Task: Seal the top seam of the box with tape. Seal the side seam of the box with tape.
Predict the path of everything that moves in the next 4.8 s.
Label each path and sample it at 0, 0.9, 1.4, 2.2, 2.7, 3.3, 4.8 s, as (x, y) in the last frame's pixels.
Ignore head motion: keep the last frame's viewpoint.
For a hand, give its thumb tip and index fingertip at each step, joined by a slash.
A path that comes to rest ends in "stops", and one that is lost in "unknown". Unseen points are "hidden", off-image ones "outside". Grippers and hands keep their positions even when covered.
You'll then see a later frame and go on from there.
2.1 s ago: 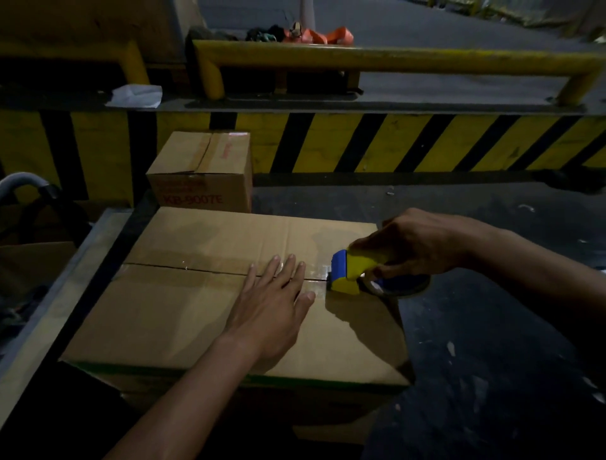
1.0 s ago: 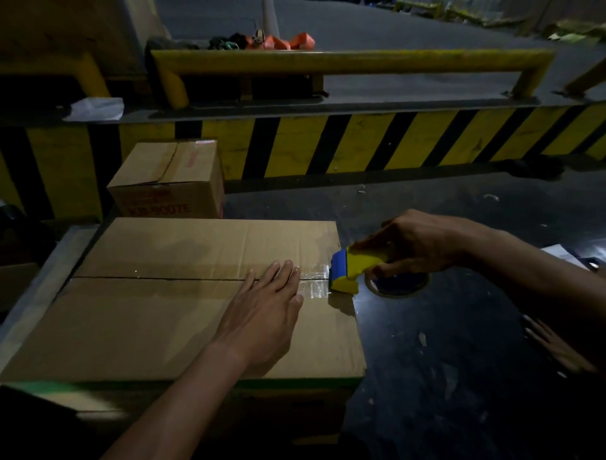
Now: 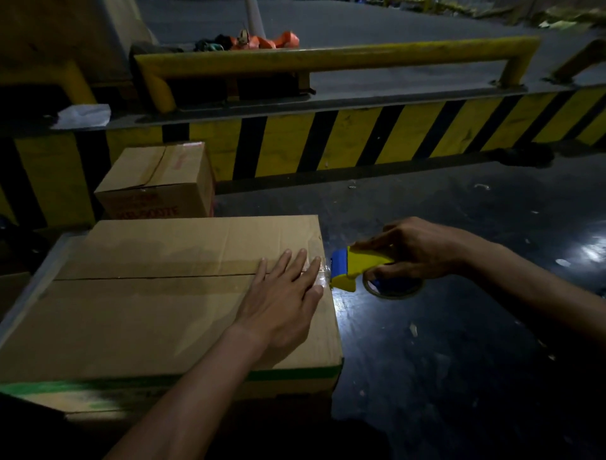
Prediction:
yellow and blue tape dispenser: (366, 268) (372, 274) (361, 266) (368, 258) (280, 276) (273, 265) (270, 242)
left hand: (319, 282)/(319, 251) (319, 283)/(319, 252) (320, 282)/(322, 251) (299, 279)/(297, 247) (222, 297)/(227, 257) (227, 292)/(221, 260) (289, 203)/(291, 204)
right hand: (371, 266)/(351, 234) (376, 274)/(356, 243) (348, 260)/(334, 245) (354, 254)/(354, 228) (264, 267)/(297, 236) (261, 260)/(289, 224) (251, 238)/(298, 209)

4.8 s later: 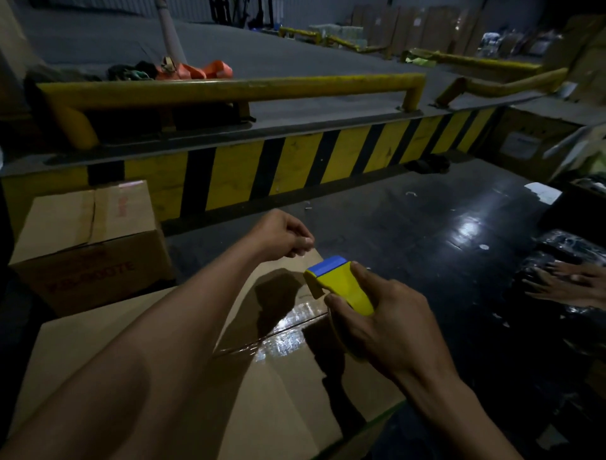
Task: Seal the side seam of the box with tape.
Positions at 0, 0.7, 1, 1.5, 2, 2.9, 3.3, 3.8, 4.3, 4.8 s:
yellow and blue tape dispenser: (343, 292) (330, 281) (331, 280) (330, 280) (332, 286) (338, 287) (346, 295) (345, 309) (344, 307) (364, 299)
left hand: (308, 242)/(310, 242) (310, 244)/(312, 242) (310, 243)/(310, 241) (309, 246)/(309, 244) (296, 245)/(301, 245) (317, 256)/(318, 247) (317, 255)/(316, 251) (321, 255)/(316, 268) (318, 283)/(327, 267) (322, 282)/(330, 266)
right hand: (332, 294)/(353, 252) (318, 279)/(339, 258) (318, 277)/(341, 249) (315, 279)/(337, 250) (316, 279)/(338, 278) (325, 282)/(346, 273) (330, 291)/(349, 265) (327, 304)/(353, 289) (327, 302)/(354, 291) (347, 299)/(368, 273)

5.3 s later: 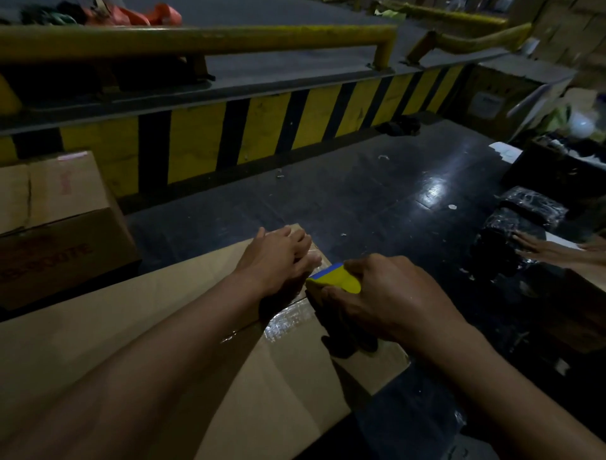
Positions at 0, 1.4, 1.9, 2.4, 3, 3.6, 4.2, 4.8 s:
yellow and blue tape dispenser: (338, 285) (390, 345) (407, 375) (434, 413) (444, 437) (448, 441) (464, 444) (225, 387)
large cardboard box with green stripe: (189, 359) (189, 359) (189, 359) (189, 359) (189, 359) (189, 359) (189, 359) (226, 361)
left hand: (316, 254)/(310, 246) (347, 289)/(329, 252) (359, 306)/(338, 267) (379, 331)/(357, 293) (381, 331)/(353, 284) (393, 345)/(351, 284) (377, 328)/(350, 283) (108, 413)/(94, 369)
right hand: (320, 283)/(346, 266) (378, 351)/(391, 317) (400, 381)/(406, 334) (426, 424)/(428, 357) (437, 450)/(443, 372) (441, 454)/(443, 382) (451, 450)/(453, 400) (199, 404)/(231, 320)

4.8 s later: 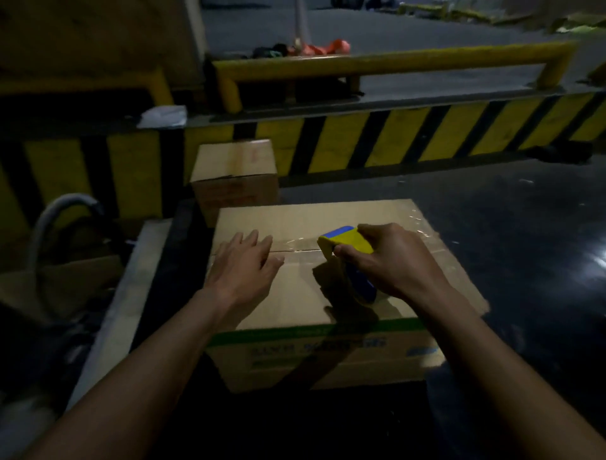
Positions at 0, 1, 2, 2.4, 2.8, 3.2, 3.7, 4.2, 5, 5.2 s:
yellow and blue tape dispenser: (348, 250) (320, 234) (266, 227) (262, 226) (260, 221) (247, 209) (233, 209) (219, 214) (204, 220) (203, 220)
large cardboard box with green stripe: (336, 275) (346, 275) stops
left hand: (281, 252)/(272, 237) (267, 265)/(251, 240) (238, 224)/(229, 206) (234, 221)/(221, 201) (240, 216)/(248, 211) (232, 185)/(244, 201) (226, 198)/(240, 205) (227, 194)/(231, 196) (234, 204)/(235, 204) (232, 203)/(233, 204)
right hand: (338, 243)/(359, 220) (312, 227)/(327, 203) (256, 221)/(279, 195) (252, 222)/(273, 194) (254, 230)/(273, 192) (240, 225)/(263, 183) (229, 218)/(253, 179) (206, 220)/(237, 182) (186, 213)/(217, 202) (184, 211)/(219, 199)

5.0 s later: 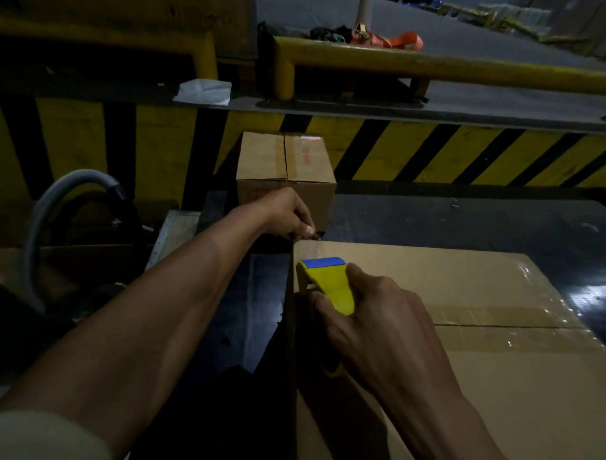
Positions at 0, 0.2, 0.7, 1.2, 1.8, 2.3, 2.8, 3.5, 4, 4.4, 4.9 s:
yellow and blue tape dispenser: (329, 287) (326, 287) (323, 287) (321, 287) (322, 289) (321, 290) (326, 318) (328, 334) (320, 397) (324, 404) (332, 431)
left hand: (311, 232)/(314, 232) (309, 230)/(310, 231) (310, 233)/(311, 235) (308, 235)/(310, 238) (320, 232)/(319, 234) (318, 250)/(319, 239) (318, 249)/(319, 240) (320, 277)/(319, 265) (326, 280)/(317, 275) (332, 299)/(314, 269) (339, 315)/(315, 258)
right hand: (313, 281)/(337, 255) (310, 279)/(339, 250) (308, 278)/(332, 259) (304, 280)/(329, 267) (307, 279)/(334, 265) (306, 277)/(334, 263) (313, 301)/(346, 304) (311, 312)/(353, 312) (300, 378)/(355, 400) (304, 397)/(360, 408) (309, 424)/(357, 425)

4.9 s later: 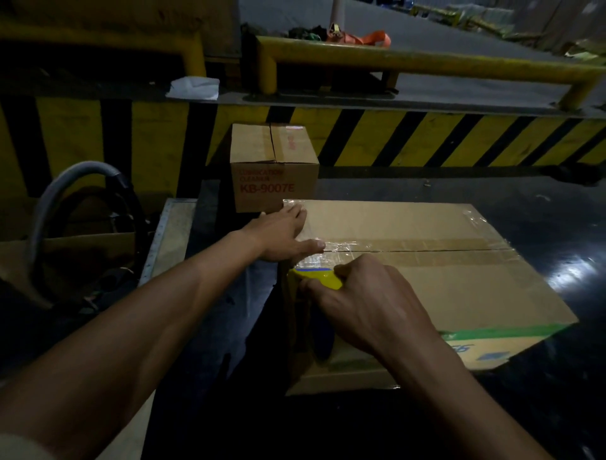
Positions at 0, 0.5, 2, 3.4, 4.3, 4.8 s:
yellow and blue tape dispenser: (319, 286) (315, 307) (327, 334) (312, 375) (323, 384) (318, 386)
left hand: (323, 245)/(303, 210) (328, 250)/(305, 222) (328, 269)/(321, 233) (328, 273)/(323, 234) (331, 292)/(315, 233) (331, 290)/(316, 235)
right hand: (303, 274)/(336, 289) (299, 297)/(331, 311) (313, 331)/(349, 346) (301, 381)/(334, 335) (315, 401)/(343, 365) (307, 388)/(339, 368)

